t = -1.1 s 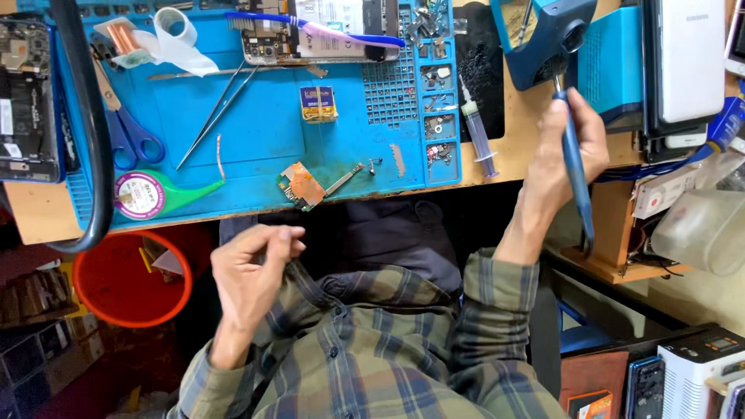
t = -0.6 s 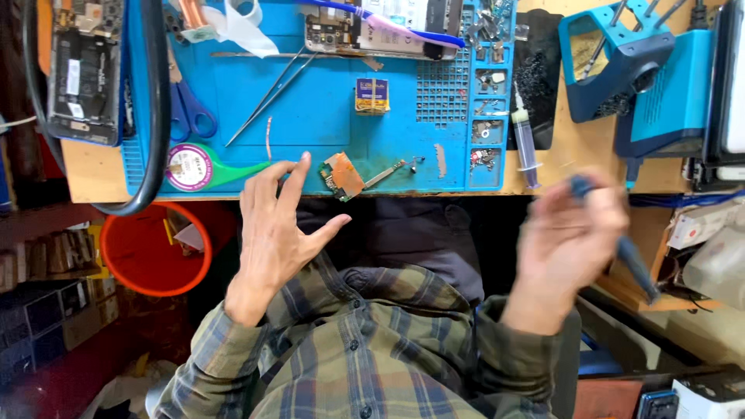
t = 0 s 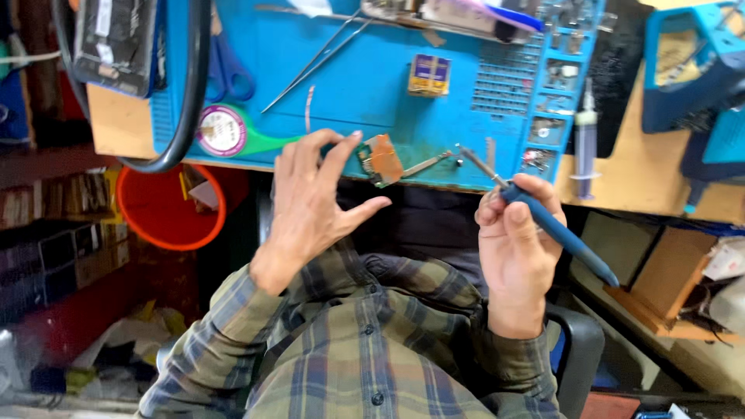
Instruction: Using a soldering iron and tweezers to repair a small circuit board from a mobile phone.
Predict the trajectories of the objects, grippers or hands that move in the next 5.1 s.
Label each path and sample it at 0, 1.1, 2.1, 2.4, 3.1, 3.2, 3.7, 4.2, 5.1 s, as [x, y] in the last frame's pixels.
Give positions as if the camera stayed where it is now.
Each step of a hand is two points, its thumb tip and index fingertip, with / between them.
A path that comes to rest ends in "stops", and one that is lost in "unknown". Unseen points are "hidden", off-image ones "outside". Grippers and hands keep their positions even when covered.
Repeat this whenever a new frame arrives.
blue soldering iron: [545, 221] [494, 183] [483, 165] [479, 160] stops
left hand: [386, 198]/[357, 136] [387, 179]/[362, 128] stops
right hand: [515, 208]/[518, 181] [428, 164]/[441, 166] [424, 156]/[436, 159] [423, 150]/[432, 155] [424, 153]/[436, 156] stops

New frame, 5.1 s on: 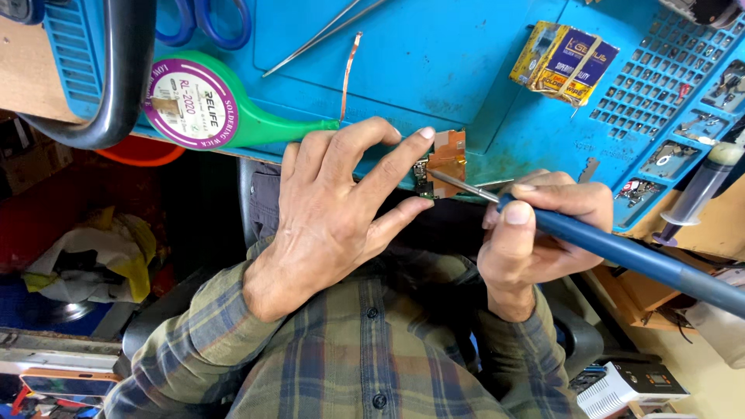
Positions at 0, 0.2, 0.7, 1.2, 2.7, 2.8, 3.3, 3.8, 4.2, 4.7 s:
blue soldering iron: [594, 241] [590, 242] [594, 242] [590, 244] [588, 251] [585, 249] [584, 256] [584, 256] [584, 257] [586, 262]
right hand: [520, 201]/[527, 198] [513, 198]/[519, 197] [517, 197]/[521, 196] [511, 200]/[519, 197] [515, 208]/[526, 203] [509, 204]/[521, 200] [504, 206]/[520, 202] [505, 208]/[517, 202] [504, 211]/[519, 206] [508, 214]/[524, 207]

